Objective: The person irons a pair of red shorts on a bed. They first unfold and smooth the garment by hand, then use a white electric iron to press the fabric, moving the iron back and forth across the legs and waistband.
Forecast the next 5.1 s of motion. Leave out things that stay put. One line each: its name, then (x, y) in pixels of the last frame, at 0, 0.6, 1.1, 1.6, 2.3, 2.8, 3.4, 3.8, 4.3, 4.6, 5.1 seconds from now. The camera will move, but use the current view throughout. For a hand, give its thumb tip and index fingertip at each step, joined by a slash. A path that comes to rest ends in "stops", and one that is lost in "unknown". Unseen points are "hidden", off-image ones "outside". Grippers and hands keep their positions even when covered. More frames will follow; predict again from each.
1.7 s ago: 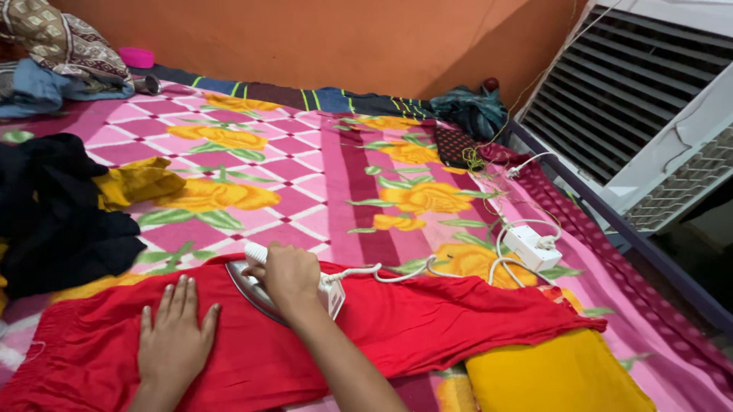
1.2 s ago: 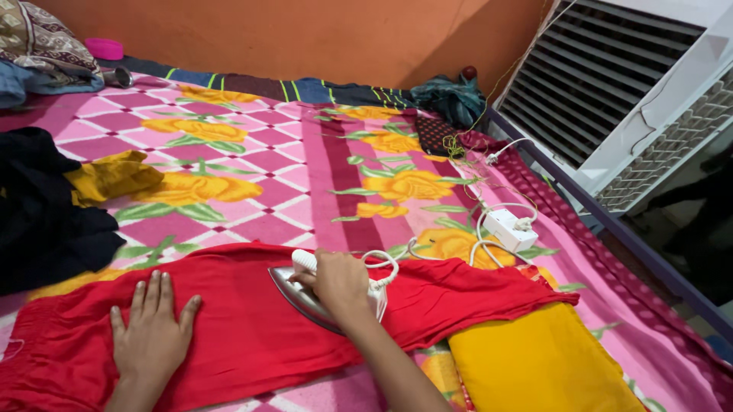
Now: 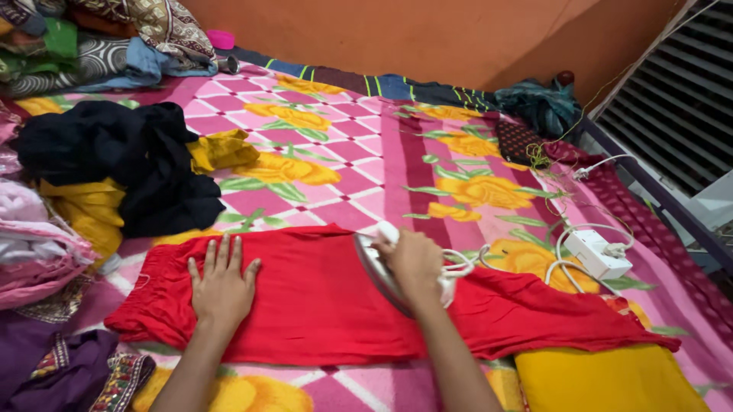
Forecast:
white electric iron: (401, 269) (346, 289) (254, 296) (335, 353) (330, 272) (379, 310) (292, 348) (431, 331) (423, 325) (405, 294) (474, 264)
left hand: (257, 263)/(235, 237) (227, 261)/(228, 241) (177, 236)/(193, 226) (214, 259)/(208, 243) (208, 252)/(210, 241) (219, 256)/(215, 244) (214, 255)/(212, 244) (218, 255)/(214, 241) (298, 271)/(286, 250) (299, 292)/(291, 257) (293, 291)/(286, 258)
right hand: (373, 240)/(401, 244) (315, 271)/(343, 261) (216, 294)/(251, 276) (306, 363)/(337, 331) (307, 254)/(334, 244) (349, 293)/(381, 280) (258, 344)/(294, 323) (410, 333)/(428, 300) (399, 331)/(426, 303) (379, 295)/(407, 272) (451, 245)/(473, 234)

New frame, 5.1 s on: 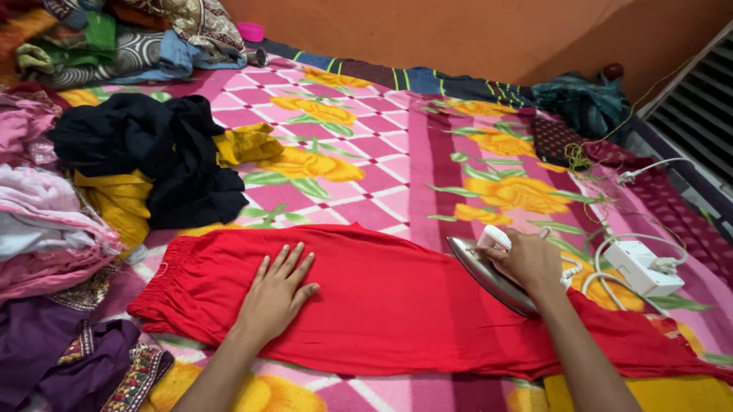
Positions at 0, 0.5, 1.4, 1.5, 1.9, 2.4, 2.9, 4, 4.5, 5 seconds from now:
white electric iron: (504, 271) (510, 240) (516, 235) stops
red pants: (389, 306) (389, 306) (386, 306) (385, 306) (327, 302) (280, 317) stops
left hand: (315, 288)/(309, 255) (234, 244)/(209, 224) (217, 261)/(203, 247) (210, 251)/(187, 236) (116, 212)/(76, 182) (166, 223)/(147, 210) (341, 284)/(333, 256) (350, 295)/(337, 259) (336, 278)/(328, 259) (319, 267)/(318, 258)
right hand: (479, 250)/(504, 238) (490, 226)/(511, 213) (402, 280)/(433, 251) (402, 281)/(433, 250) (367, 284)/(399, 251) (344, 291)/(370, 256) (375, 288)/(380, 267) (409, 306)/(441, 272) (518, 234)/(529, 224) (507, 213)/(526, 212)

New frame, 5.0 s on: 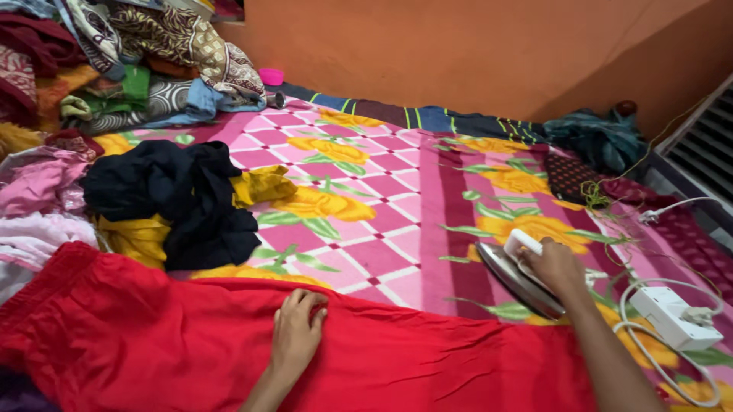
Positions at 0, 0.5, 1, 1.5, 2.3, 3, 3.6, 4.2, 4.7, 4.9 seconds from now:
white electric iron: (531, 275) (427, 362) (366, 330) (422, 324) (484, 344) (424, 392) (480, 372) (468, 364) (432, 391) (405, 397)
left hand: (323, 312)/(322, 302) (307, 316)/(316, 294) (288, 304)/(295, 286) (297, 302)/(289, 277) (295, 303)/(287, 278) (334, 317)/(334, 289) (398, 315)/(387, 305) (373, 295)/(373, 289) (345, 338)/(355, 310) (323, 328)/(333, 300)
right hand: (519, 254)/(538, 253) (421, 337)/(437, 322) (337, 312)/(363, 293) (393, 309)/(427, 296) (462, 330)/(486, 307) (404, 395)/(434, 370) (453, 352)/(490, 344) (442, 351)/(481, 339) (406, 390)/(445, 362) (378, 393)/(420, 370)

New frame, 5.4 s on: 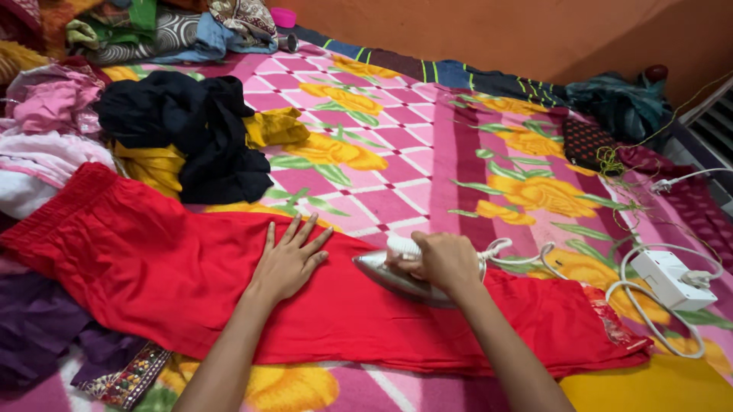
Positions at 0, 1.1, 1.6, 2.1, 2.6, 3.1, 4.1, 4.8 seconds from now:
white electric iron: (417, 271) (435, 337) (397, 331) (394, 330) (475, 334) (349, 312) (461, 284) (455, 285)
left hand: (325, 257)/(329, 230) (268, 257)/(267, 223) (268, 256)/(266, 223) (269, 258)/(267, 223) (309, 259)/(302, 226) (293, 260)/(302, 234) (351, 291)/(346, 253) (349, 293)/(329, 243)
right hand: (391, 266)/(421, 247) (414, 341)/(441, 319) (371, 338)/(407, 314) (371, 338)/(402, 312) (449, 338)/(479, 318) (311, 308)/(350, 293) (435, 271)/(469, 263) (428, 271)/(457, 259)

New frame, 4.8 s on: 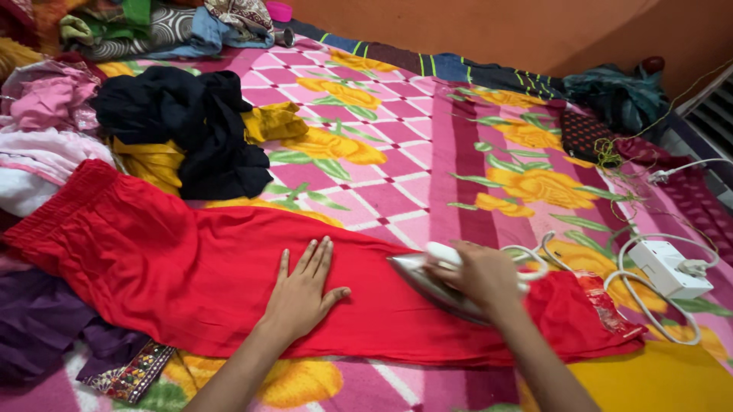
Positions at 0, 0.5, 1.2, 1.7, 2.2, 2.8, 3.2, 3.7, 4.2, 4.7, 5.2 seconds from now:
white electric iron: (454, 282) (408, 263) (433, 300) (444, 312) (448, 315) (465, 306) (510, 249) (499, 209) stops
left hand: (348, 291)/(327, 242) (333, 276)/(309, 237) (331, 274)/(305, 237) (321, 272)/(307, 238) (321, 271)/(307, 237) (310, 263)/(309, 239) (316, 264)/(311, 238) (321, 267)/(313, 234) (343, 282)/(321, 236) (379, 372)/(397, 306) (335, 229)/(316, 210)
right hand: (427, 268)/(455, 256) (381, 255)/(410, 238) (404, 297)/(436, 280) (421, 313)/(451, 294) (421, 318)/(456, 298) (442, 309)/(465, 287) (494, 242)/(519, 224) (476, 194)/(501, 186) (547, 259)/(571, 251) (594, 302)/(617, 312) (591, 304)/(613, 316)

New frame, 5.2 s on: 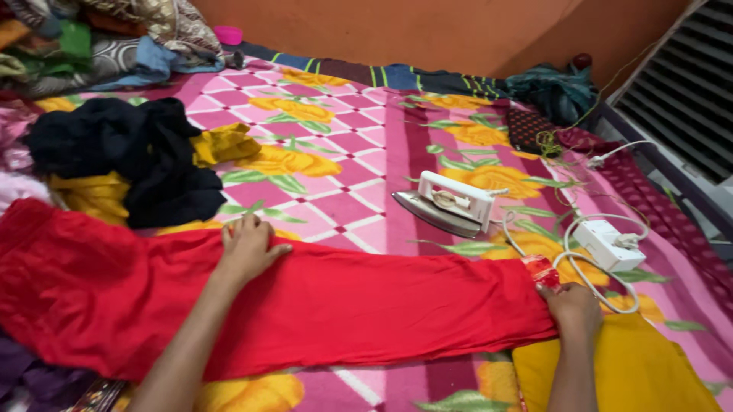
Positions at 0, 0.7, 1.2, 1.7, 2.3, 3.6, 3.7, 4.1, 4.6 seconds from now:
white electric iron: (447, 205) (447, 205) (447, 205) (447, 205) (447, 205) (439, 193) (435, 201) (401, 300) (330, 300)
red pants: (252, 307) (251, 309) (233, 295) (235, 291) (224, 306) (226, 313) stops
left hand: (288, 248)/(268, 231) (267, 248)/(255, 239) (209, 238)/(204, 213) (232, 341)/(265, 307) (296, 306)/(296, 292) (274, 260)/(254, 234) (273, 260)/(253, 235) (267, 260)/(261, 254) (245, 257)/(245, 255)
right hand: (539, 289)/(560, 297) (546, 272)/(565, 255) (501, 288)/(495, 270) (504, 284)/(504, 256) (494, 285)/(507, 254) (440, 185)/(451, 171) (442, 196)/(447, 178) (393, 308)/(399, 284) (299, 301)/(323, 288)

